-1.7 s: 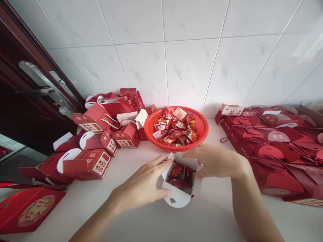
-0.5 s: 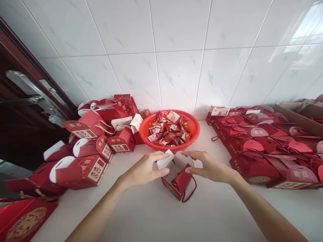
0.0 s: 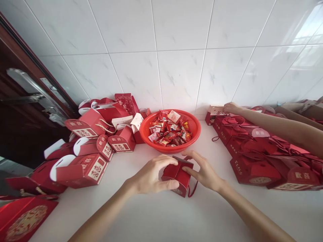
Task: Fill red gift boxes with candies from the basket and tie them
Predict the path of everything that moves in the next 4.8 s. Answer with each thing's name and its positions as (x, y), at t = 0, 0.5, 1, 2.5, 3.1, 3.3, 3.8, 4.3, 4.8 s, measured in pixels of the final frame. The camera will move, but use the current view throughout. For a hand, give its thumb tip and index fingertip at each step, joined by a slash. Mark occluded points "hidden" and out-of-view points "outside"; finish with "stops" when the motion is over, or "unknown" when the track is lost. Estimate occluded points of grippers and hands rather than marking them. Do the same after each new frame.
left hand: (178, 184)/(180, 164) (174, 173)/(176, 161) (174, 167)/(177, 166) (175, 170)/(178, 165) (175, 170)/(177, 165) (175, 170)/(177, 166) (174, 169)/(176, 167) (174, 169)/(176, 167) (166, 160)/(166, 157)
right hand: (184, 167)/(180, 156) (185, 169)/(178, 166) (189, 159)/(188, 161) (182, 169)/(181, 174) (181, 169)/(181, 174) (182, 169)/(181, 174) (181, 168)/(180, 173) (181, 169)/(180, 173) (193, 159)/(193, 164)

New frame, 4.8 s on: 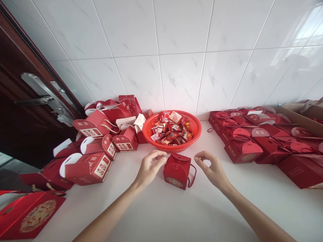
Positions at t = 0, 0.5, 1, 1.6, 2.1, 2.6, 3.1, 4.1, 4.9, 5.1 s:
red gift box with cord handles: (177, 171) (178, 173) (184, 164) (185, 168) (187, 167) (188, 167) (187, 166) (191, 166) stops
left hand: (168, 158)/(168, 156) (174, 158)/(174, 160) (161, 150)/(166, 143) (184, 156)/(188, 143) (187, 165)/(183, 145) (184, 166)/(187, 147) (189, 169)/(185, 148) (186, 166)/(188, 147) (188, 167)/(191, 146) (189, 167)/(187, 145)
right hand: (194, 157)/(194, 162) (194, 167)/(199, 175) (204, 152)/(199, 153) (185, 154)/(188, 156) (183, 153)/(184, 154) (184, 154)/(190, 154) (194, 151)/(195, 151) (192, 148)/(197, 150) (193, 145)/(197, 149) (196, 145)/(199, 149)

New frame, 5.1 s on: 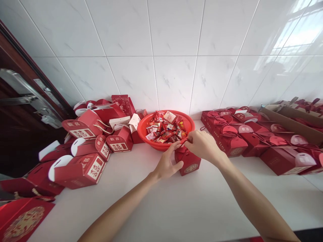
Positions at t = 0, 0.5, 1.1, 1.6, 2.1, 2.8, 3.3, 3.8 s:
red gift box with cord handles: (188, 161) (190, 157) (195, 158) (199, 157) (205, 155) (220, 161) (279, 159) (263, 158)
left hand: (184, 162)/(182, 142) (187, 167)/(181, 144) (193, 164)/(186, 143) (198, 162)/(192, 141) (202, 160)/(197, 138) (198, 162)/(197, 149) (175, 162)/(174, 166) (157, 153)/(158, 153)
right hand: (190, 142)/(193, 145) (195, 141)/(200, 143) (190, 144)/(195, 148) (194, 147)/(195, 147) (204, 140)/(203, 143) (225, 146)/(226, 150) (280, 143)/(280, 146) (264, 148)/(264, 138)

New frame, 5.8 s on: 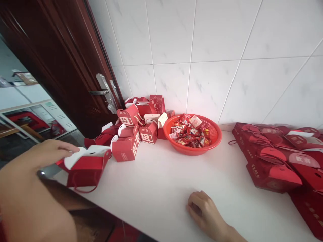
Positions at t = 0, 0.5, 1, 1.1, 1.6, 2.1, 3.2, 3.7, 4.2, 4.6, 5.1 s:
red gift box with gold round emblem: (87, 169) (181, 166) (192, 170) (192, 171) (188, 176) (190, 174) (191, 173) (191, 170) (191, 170) (188, 169) (188, 169)
left hand: (84, 142)/(75, 149) (174, 148)/(180, 151) (194, 154)/(194, 153) (191, 158)/(195, 153) (178, 171)/(191, 153) (178, 169)/(185, 152) (180, 167)/(186, 159) (187, 174)/(191, 170) (188, 167)/(191, 163) (183, 139)/(180, 141) (196, 135)/(194, 132)
right hand: (191, 204)/(192, 212) (201, 180)/(201, 168) (210, 168)/(205, 167) (206, 165)/(205, 163) (204, 161)/(201, 156) (202, 163)/(199, 161) (197, 183)/(205, 153) (199, 175)/(201, 149) (203, 173)/(202, 155) (206, 140)/(205, 140) (198, 126)/(198, 129)

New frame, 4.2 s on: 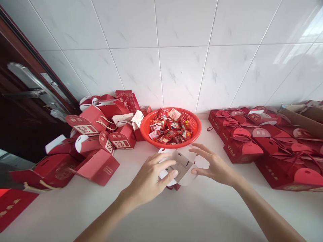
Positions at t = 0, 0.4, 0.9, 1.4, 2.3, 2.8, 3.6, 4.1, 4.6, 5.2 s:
handful of wrapped candies: hidden hidden (177, 125) (181, 123) (184, 124) (186, 123) (187, 121) stops
left hand: (175, 170)/(177, 164) (164, 138)/(162, 140) (177, 131)/(175, 128) (175, 123)/(176, 122) (166, 124)/(169, 128) (163, 124)/(168, 122) (163, 128)/(165, 121) (162, 130)/(164, 129) unknown
right hand: (190, 171)/(187, 152) (188, 135)/(187, 135) (178, 122)/(178, 124) (182, 120)/(186, 124) (183, 120)/(184, 123) (185, 118)/(186, 122) (186, 115)/(187, 123) stops

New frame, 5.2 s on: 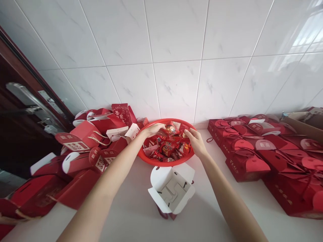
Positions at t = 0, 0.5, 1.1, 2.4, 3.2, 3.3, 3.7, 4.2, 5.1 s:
left hand: (168, 129)/(170, 133) (172, 133)/(171, 130) (178, 139)/(178, 129) (182, 136)/(182, 133) (171, 129)/(171, 125) (162, 127)/(161, 125) (159, 139)/(161, 136) (161, 129)/(161, 127) (161, 143)/(166, 143)
right hand: (184, 128)/(185, 136) (179, 134)/(180, 139) (182, 130)/(181, 136) (186, 127)/(187, 132) (185, 130)/(187, 130) (185, 130)/(187, 130) (186, 128)/(186, 127) stops

